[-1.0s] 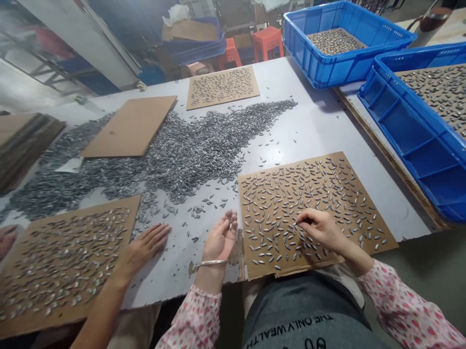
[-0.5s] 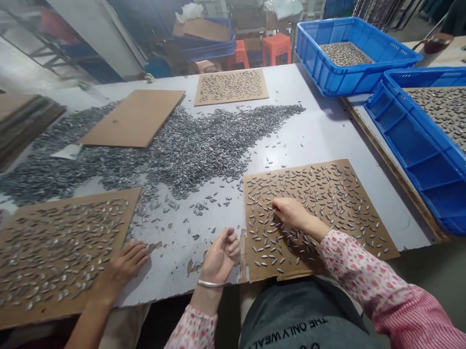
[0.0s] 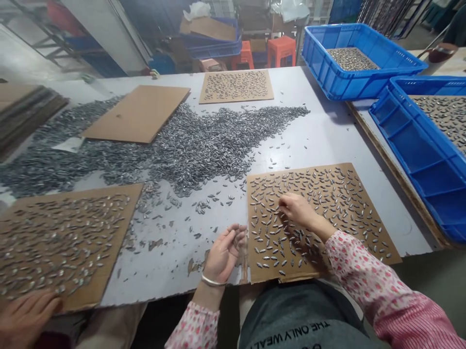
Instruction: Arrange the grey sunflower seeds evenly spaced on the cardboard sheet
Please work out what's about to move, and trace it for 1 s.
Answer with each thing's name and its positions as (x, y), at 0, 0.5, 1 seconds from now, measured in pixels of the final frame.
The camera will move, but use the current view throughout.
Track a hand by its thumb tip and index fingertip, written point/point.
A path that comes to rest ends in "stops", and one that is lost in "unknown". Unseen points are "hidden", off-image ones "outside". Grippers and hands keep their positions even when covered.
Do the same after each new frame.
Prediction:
right hand: (281, 206)/(280, 208) (277, 206)/(278, 208) (272, 207)/(274, 209)

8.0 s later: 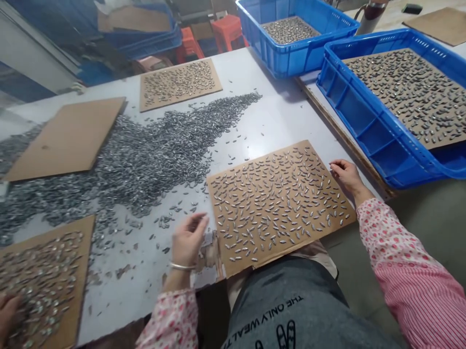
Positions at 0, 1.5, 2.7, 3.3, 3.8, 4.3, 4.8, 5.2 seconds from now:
left hand: (203, 213)/(203, 214) (267, 216)/(266, 217) (258, 220)/(257, 220) (256, 230)/(257, 231) (256, 232)/(256, 234) (265, 229)/(263, 231) (267, 224)/(266, 225) (274, 228)/(271, 231)

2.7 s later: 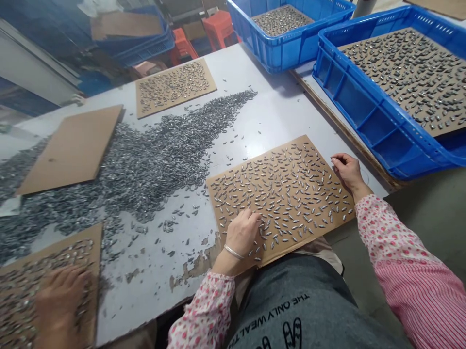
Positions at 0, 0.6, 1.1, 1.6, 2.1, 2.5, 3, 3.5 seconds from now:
left hand: (259, 220)/(259, 220) (257, 230)/(258, 230) (258, 232)/(258, 233) (267, 228)/(265, 230) (268, 223)/(267, 225) (275, 227)/(273, 230) (272, 228)/(270, 229) (258, 246)/(259, 246)

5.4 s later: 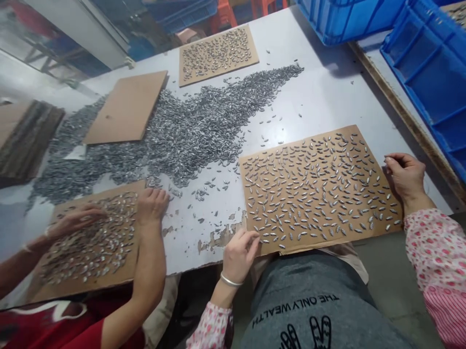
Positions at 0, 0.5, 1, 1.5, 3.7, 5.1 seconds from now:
left hand: (257, 238)/(258, 238) (281, 250)/(282, 249) (284, 245)/(284, 243) (285, 237)/(284, 237) (249, 210)/(251, 210) unknown

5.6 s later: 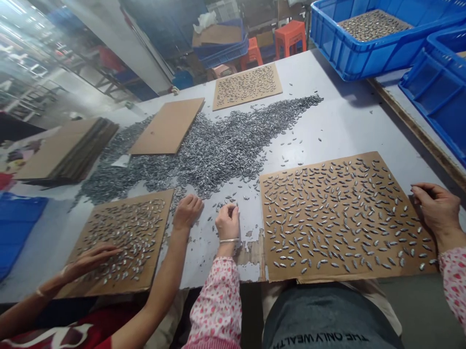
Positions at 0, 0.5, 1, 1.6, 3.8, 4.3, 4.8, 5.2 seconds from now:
grey sunflower seed: (233, 206) (234, 205) (264, 204) (265, 196) hidden hidden hidden hidden
left hand: (237, 208)/(236, 209) (237, 206)/(237, 201) (262, 204)/(264, 203) (263, 197)/(266, 195) (275, 176)/(274, 179) (278, 172)/(277, 175) (283, 171)/(283, 173) (292, 168)/(291, 170)

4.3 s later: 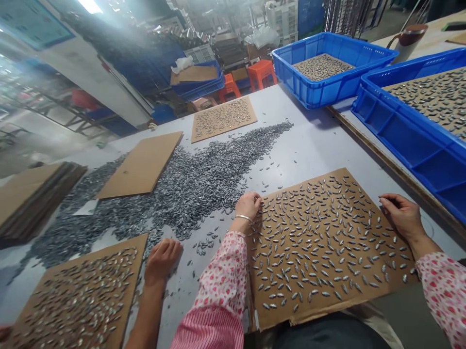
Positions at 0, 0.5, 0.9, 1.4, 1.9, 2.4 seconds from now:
left hand: (261, 199)/(261, 201) (266, 197)/(266, 199) (273, 193)/(273, 194) (283, 190)/(283, 192) (283, 189)/(282, 191) (293, 184)/(292, 187)

